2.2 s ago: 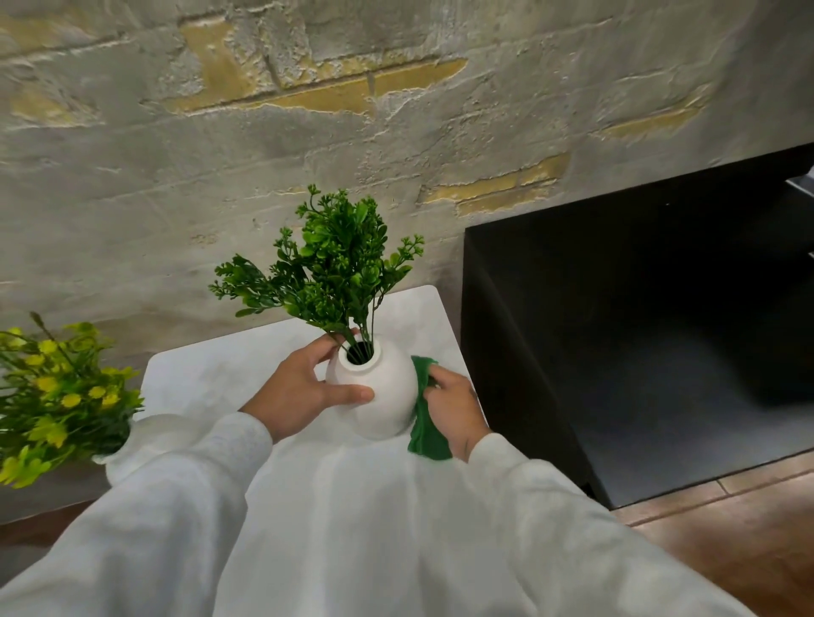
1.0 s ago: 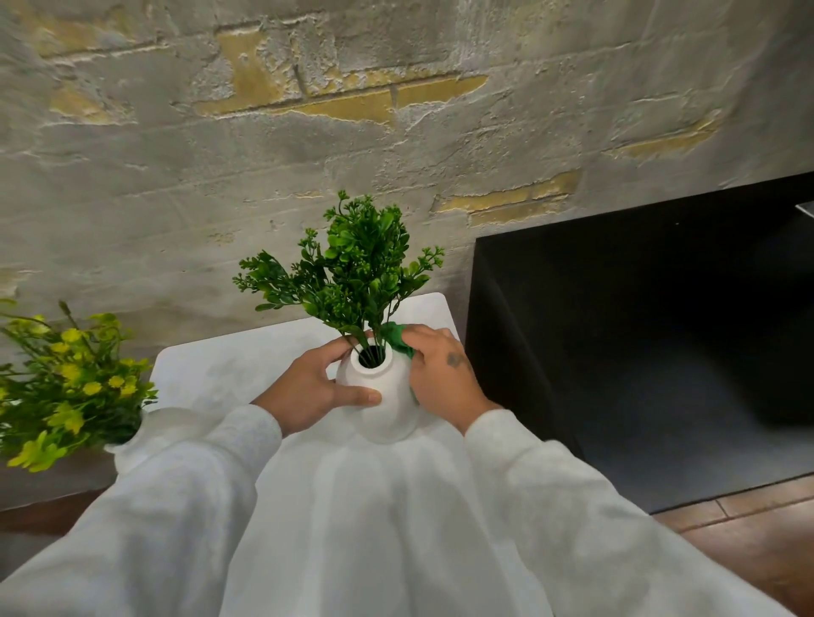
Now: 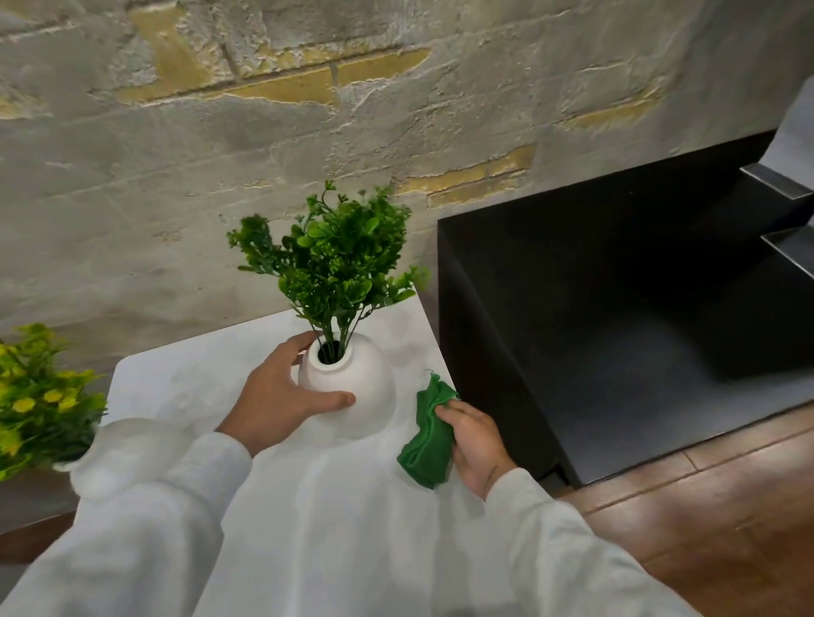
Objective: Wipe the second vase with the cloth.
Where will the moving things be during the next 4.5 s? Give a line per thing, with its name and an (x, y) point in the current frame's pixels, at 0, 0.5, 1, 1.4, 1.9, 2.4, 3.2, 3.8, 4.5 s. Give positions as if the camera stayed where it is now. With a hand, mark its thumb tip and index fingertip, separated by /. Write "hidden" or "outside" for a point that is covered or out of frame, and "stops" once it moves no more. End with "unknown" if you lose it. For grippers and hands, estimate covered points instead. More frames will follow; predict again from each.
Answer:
green cloth: (430, 433) (403, 422) (373, 363) (397, 382) (398, 397) (378, 370) (430, 420) (408, 416) (402, 390)
right hand: (435, 413)/(430, 405) (401, 400)/(386, 381) (384, 373)/(358, 354) (380, 351)/(361, 363) (393, 346)/(369, 355) (391, 368)/(361, 348) (429, 402)/(421, 395) (396, 379)/(378, 371) (385, 354)/(387, 341)

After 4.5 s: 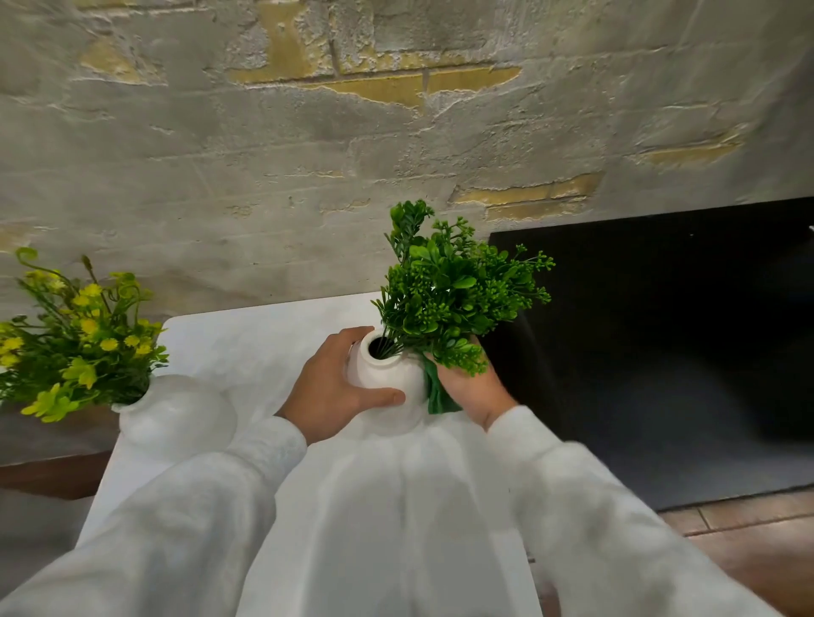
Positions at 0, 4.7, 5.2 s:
green cloth: (438, 392) (426, 358) (429, 376)
right hand: (427, 354)/(429, 343) (422, 363)/(393, 337) (430, 365)/(401, 340)

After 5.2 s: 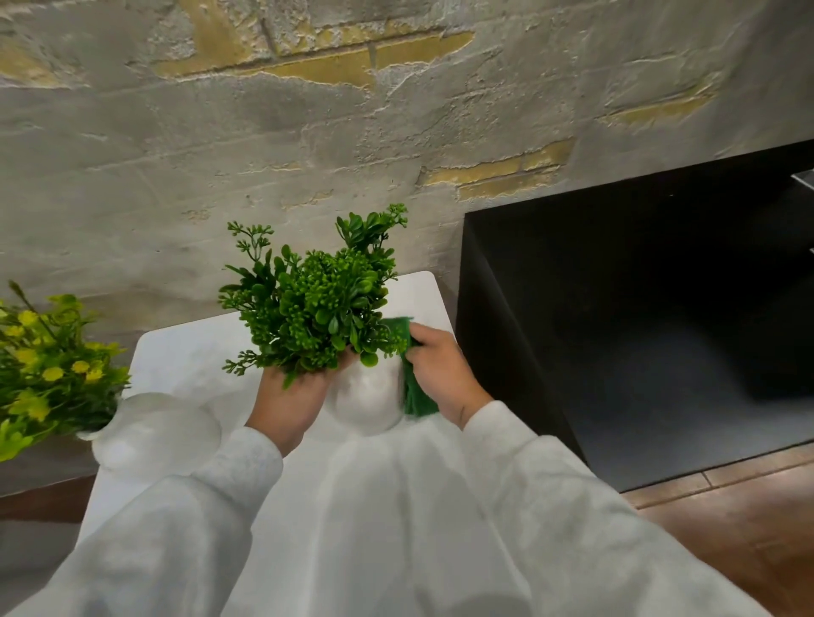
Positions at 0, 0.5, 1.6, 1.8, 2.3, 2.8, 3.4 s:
white vase with green foliage: hidden (366, 391) (360, 389) (361, 393) (361, 395) (360, 403) (341, 399)
green cloth: (410, 369) (418, 370) (419, 415) (418, 403) (417, 423) (417, 411) (419, 469)
right hand: (409, 357)/(377, 335) (390, 337)/(357, 331) (416, 392)/(386, 379) (413, 358)/(395, 364) (415, 392)/(390, 386) (425, 374)/(418, 360) (409, 454)/(400, 438)

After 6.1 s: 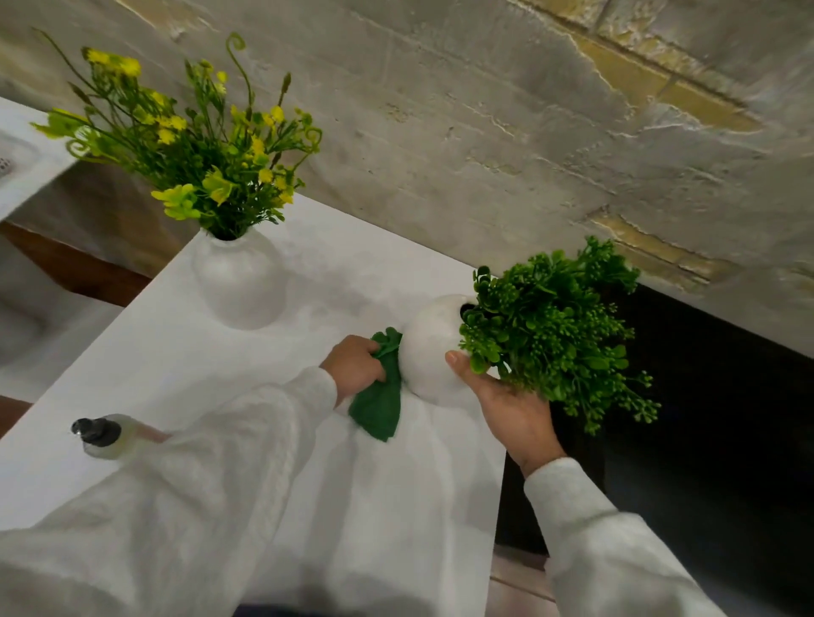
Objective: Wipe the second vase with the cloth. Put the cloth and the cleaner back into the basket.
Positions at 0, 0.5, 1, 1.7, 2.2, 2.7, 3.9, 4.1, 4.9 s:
green cloth: (380, 388) (378, 444) (353, 374) outside outside outside outside outside hidden
left hand: (381, 380)/(385, 373) (384, 442)/(392, 433) (351, 358)/(362, 350) outside outside outside outside outside (8, 369)/(78, 346)
right hand: (460, 358)/(452, 364) (467, 391)/(488, 378) (377, 378)/(379, 369) outside outside outside outside outside (99, 429)/(113, 380)

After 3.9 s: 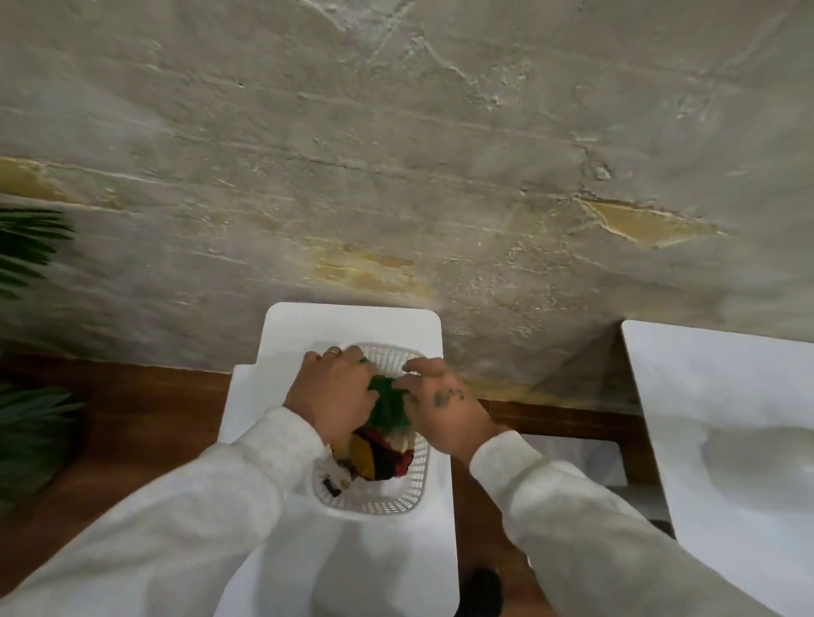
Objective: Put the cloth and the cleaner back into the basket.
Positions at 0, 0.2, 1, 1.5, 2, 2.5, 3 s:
small cleaner spray bottle with black cap: outside outside outside outside (794, 578) (483, 445) (390, 473)
left hand: (375, 387)/(376, 375) (431, 373)/(428, 355) outside outside outside (412, 449)/(413, 409) (313, 467)/(320, 434)
right hand: (412, 392)/(396, 383) (457, 396)/(447, 378) outside outside (813, 613)/(809, 563) (488, 473)/(488, 435) (397, 487)/(376, 465)

